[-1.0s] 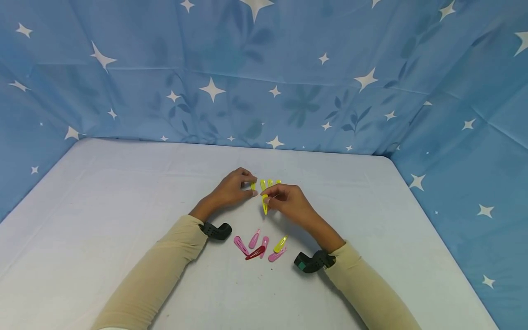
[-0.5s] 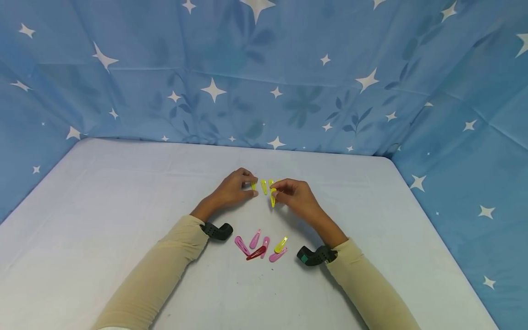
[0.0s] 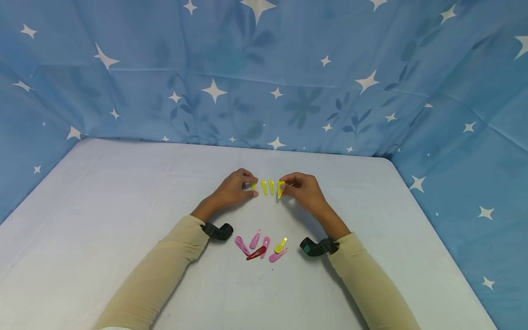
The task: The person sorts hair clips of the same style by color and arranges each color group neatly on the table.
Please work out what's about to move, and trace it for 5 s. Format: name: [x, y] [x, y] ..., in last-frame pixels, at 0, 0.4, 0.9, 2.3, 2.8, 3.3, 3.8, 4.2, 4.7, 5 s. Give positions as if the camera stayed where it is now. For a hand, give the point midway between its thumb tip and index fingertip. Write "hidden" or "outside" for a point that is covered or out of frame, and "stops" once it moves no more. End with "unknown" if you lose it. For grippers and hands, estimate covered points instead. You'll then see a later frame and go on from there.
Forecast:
right hand: [285, 185] [288, 183] [290, 183] [291, 186] [288, 196] [279, 210] [279, 224] [281, 237] [278, 247] [278, 247]

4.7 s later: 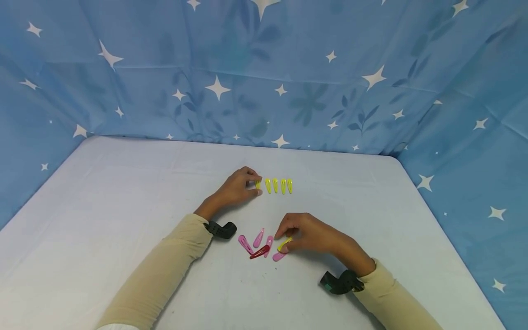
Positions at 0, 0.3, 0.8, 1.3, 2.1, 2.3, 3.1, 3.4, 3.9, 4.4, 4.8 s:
yellow hair clip: [284, 245] [281, 245] [280, 243] [281, 243] [287, 240] [287, 235] [292, 219] [293, 213] [297, 204] [298, 195] [299, 192]
right hand: [282, 246] [282, 246] [282, 246] [283, 248] [285, 239] [286, 233] [294, 215] [296, 209] [300, 200] [302, 190] [303, 187]

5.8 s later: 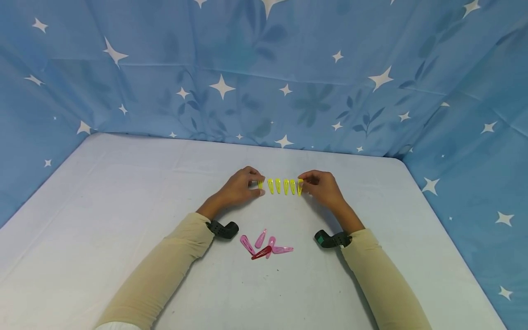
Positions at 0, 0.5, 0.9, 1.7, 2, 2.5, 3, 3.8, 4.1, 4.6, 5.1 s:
pink hair clip: [247, 244] [247, 244] [247, 244] [247, 244] [247, 244] [247, 244] [247, 244] [246, 244] [248, 244] [246, 236] [251, 221]
left hand: [268, 185] [269, 184] [269, 185] [270, 184] [272, 184] [269, 190] [261, 218] [251, 241] [250, 238] [251, 229] [256, 213]
right hand: [305, 183] [304, 184] [304, 184] [305, 181] [307, 181] [296, 194] [286, 223] [278, 249] [279, 252] [282, 250] [282, 244]

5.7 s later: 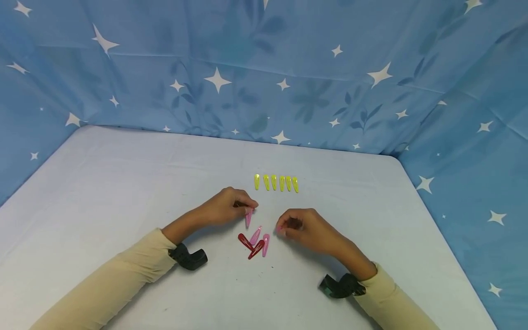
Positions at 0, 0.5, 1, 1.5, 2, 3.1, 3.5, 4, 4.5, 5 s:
pink hair clip: [248, 216] [250, 215] [249, 211] [254, 206] [255, 204] [254, 202] stops
pink hair clip: [280, 230] [278, 213] [277, 211] [271, 204] stops
left hand: [257, 209] [259, 208] [259, 204] [262, 199] stops
right hand: [283, 233] [279, 213] [278, 208] [275, 200] [273, 197] [275, 197] [274, 195] [274, 211] [271, 236] [266, 244]

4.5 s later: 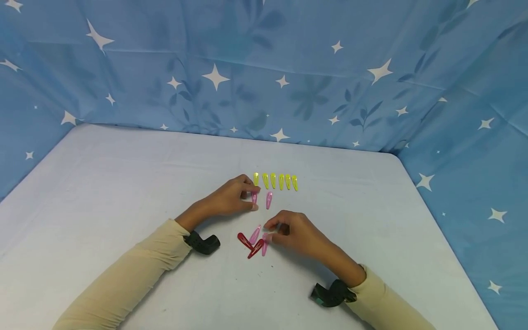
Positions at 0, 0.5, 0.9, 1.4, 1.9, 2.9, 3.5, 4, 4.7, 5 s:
pink hair clip: [265, 245] [265, 243] [266, 242] [264, 246] [267, 243] [280, 224] [282, 210] [279, 199] stops
right hand: [270, 235] [266, 244] [266, 244] [268, 243] [269, 238] [280, 218] [284, 204] [283, 194] stops

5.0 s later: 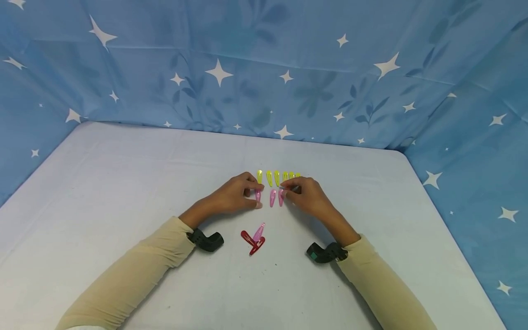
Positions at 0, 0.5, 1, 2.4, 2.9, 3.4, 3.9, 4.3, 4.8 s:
pink hair clip: [258, 233] [258, 233] [258, 233] [258, 231] [266, 218] [277, 209] [286, 200] [290, 198] [290, 199]
right hand: [286, 191] [280, 200] [266, 219] [262, 233] [265, 220] [278, 207] [288, 195] [294, 194] [294, 195]

